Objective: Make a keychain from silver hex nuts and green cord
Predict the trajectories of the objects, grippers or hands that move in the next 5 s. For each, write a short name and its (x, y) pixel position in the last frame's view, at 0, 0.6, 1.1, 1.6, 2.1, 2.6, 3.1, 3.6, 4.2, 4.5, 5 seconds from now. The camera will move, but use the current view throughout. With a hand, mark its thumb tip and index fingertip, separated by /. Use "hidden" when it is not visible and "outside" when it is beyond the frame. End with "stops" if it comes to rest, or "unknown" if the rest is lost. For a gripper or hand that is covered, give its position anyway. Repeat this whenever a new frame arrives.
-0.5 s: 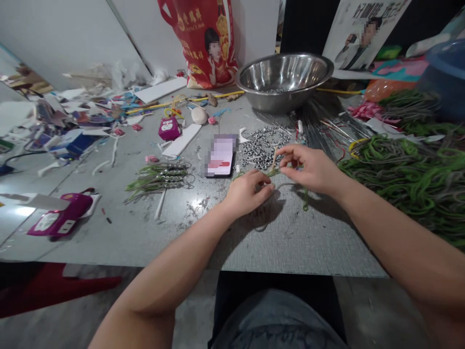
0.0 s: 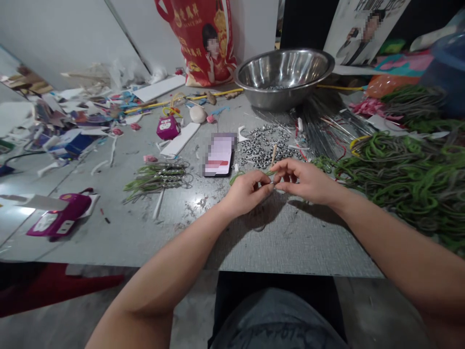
left hand: (271, 186)/(268, 189) (267, 178)/(264, 182) (262, 183)/(261, 187) (259, 186)/(258, 188) (269, 182)/(272, 185) (267, 173)/(266, 185) (275, 176)/(273, 183) (275, 179)/(273, 184) (276, 178)/(270, 185) (264, 166)/(257, 173) (245, 153)/(238, 162)
right hand: (277, 186)/(271, 175) (269, 182)/(270, 182) (277, 173)/(276, 177) (276, 181)/(278, 183) (277, 172)/(280, 178) (283, 194)/(281, 192) (280, 181)/(281, 185) (274, 179)/(277, 179) (274, 177)/(276, 175) (262, 188)/(262, 202) (267, 186)/(268, 205)

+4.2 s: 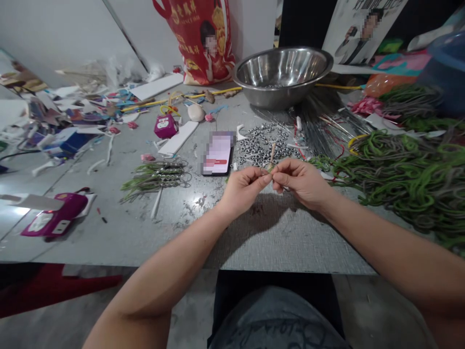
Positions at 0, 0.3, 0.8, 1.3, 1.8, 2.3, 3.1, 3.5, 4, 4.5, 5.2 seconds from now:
green and gray cord keychain: (272, 174) (267, 177) (264, 176) (261, 176) (270, 174) (270, 173) (273, 175) (277, 170) (270, 180) (284, 166) (286, 181)
left hand: (274, 177)/(269, 184) (263, 164)/(256, 172) (244, 151)/(237, 161) (251, 155)/(243, 163) (272, 173)/(262, 180) (268, 174)/(258, 183) (271, 178)/(261, 185) (267, 176)/(258, 181) (269, 178)/(259, 183) (270, 181)/(261, 186) (276, 200)/(264, 204)
right hand: (273, 176)/(274, 174) (261, 187)/(261, 200) (265, 185)/(267, 203) (268, 174)/(262, 173) (271, 173)/(272, 182) (277, 165)/(272, 171) (279, 162)/(283, 166) (313, 149)/(313, 164) (273, 176)/(266, 183) (323, 124)/(314, 145) (336, 110)/(318, 136)

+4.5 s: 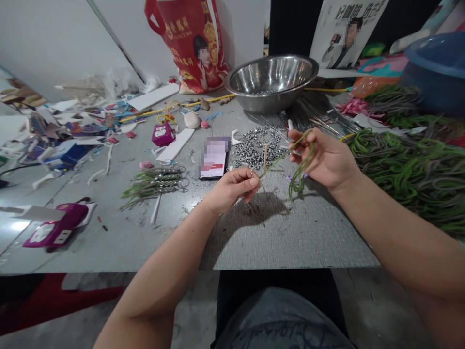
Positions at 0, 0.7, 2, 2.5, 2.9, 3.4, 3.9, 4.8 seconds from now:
green and gray cord keychain: (275, 167) (278, 181) (259, 185) (257, 180) (258, 177) (238, 174) (249, 181) (257, 182)
left hand: (262, 182)/(255, 187) (269, 199)/(259, 204) (261, 177)/(258, 185) (257, 171)/(248, 177) (257, 173)/(251, 179) (232, 156)/(227, 163) (246, 162)/(238, 170) (258, 171)/(249, 183)
right hand: (308, 126)/(302, 146) (319, 114)/(305, 137) (260, 190)/(246, 170) (267, 177)/(260, 169) (269, 176)/(265, 171) (286, 166)/(280, 160) (264, 186)/(253, 187) (258, 191)/(245, 175)

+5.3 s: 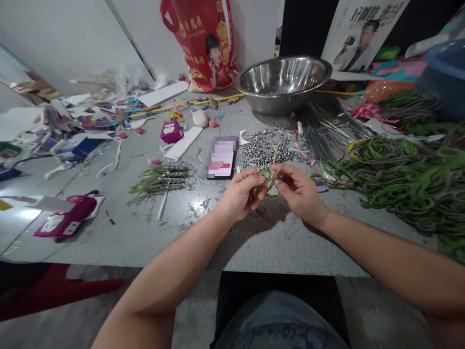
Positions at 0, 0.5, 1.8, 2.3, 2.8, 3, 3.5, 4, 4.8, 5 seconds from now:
green and gray cord keychain: (268, 182) (272, 185) (272, 194) (271, 193) (273, 197) (272, 195) (267, 184) (266, 191) (261, 193) (267, 197)
left hand: (267, 178)/(260, 183) (273, 181)/(268, 187) (273, 183)/(264, 189) (274, 183)/(264, 188) (281, 186)/(269, 195) (279, 183)/(269, 192) (268, 170)/(261, 180) (269, 170)/(258, 182) (261, 165)/(253, 176) (264, 167)/(254, 178)
right hand: (276, 182)/(268, 171) (275, 185)/(270, 181) (274, 193)/(279, 202) (273, 198)/(282, 207) (274, 203)/(279, 209) (273, 203)/(271, 208) (272, 188)/(274, 193) (272, 205)/(272, 212) (263, 202)/(273, 208) (272, 179)/(270, 171)

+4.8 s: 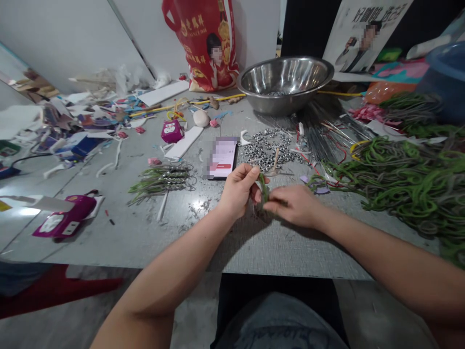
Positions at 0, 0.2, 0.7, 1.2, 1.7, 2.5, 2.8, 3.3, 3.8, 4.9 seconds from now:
green and gray cord keychain: (262, 194) (269, 199) (269, 198) (276, 199) (280, 187) (281, 191) (274, 183) (267, 187) (265, 189) (279, 200)
left hand: (263, 166)/(254, 177) (266, 168)/(256, 179) (260, 165)/(253, 177) (277, 177)/(267, 185) (284, 191)/(276, 195) (284, 202)/(275, 211) (278, 189)/(269, 201) (271, 184)/(270, 190) (271, 189)/(267, 196) (273, 195)/(273, 194)
right hand: (265, 204)/(274, 209) (273, 180)/(272, 172) (293, 161)/(308, 183) (273, 184)/(276, 187) (292, 160)/(297, 165) (287, 161)/(293, 165) (281, 154)/(286, 157) (280, 172)/(278, 165) (273, 197)/(275, 198) (295, 194)/(303, 198)

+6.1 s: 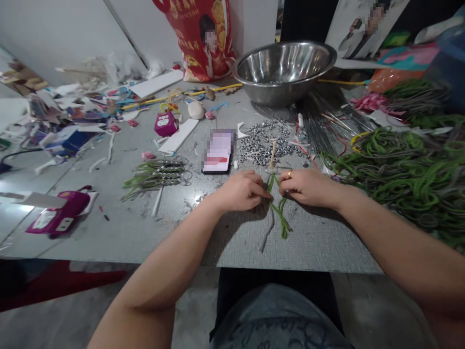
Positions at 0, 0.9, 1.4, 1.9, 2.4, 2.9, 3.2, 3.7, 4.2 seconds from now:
green and gray cord keychain: (275, 197) (274, 193) (274, 190) (274, 189) (273, 188) (270, 186) (270, 187) (274, 188) (273, 189)
left hand: (258, 196)/(272, 200) (265, 211)/(261, 219) (265, 188)/(266, 193) (262, 185)/(271, 180) (263, 186)/(271, 182) (264, 188)/(268, 191) (264, 189)/(269, 190) (263, 186)/(268, 188) (264, 185)/(270, 185)
right hand: (287, 190)/(282, 198) (301, 199)/(302, 210) (292, 167)/(278, 163) (282, 168)/(281, 170) (284, 168)/(286, 171) (271, 179)/(274, 182) (268, 175)/(275, 180) (289, 175)/(297, 180) (300, 189)/(303, 193)

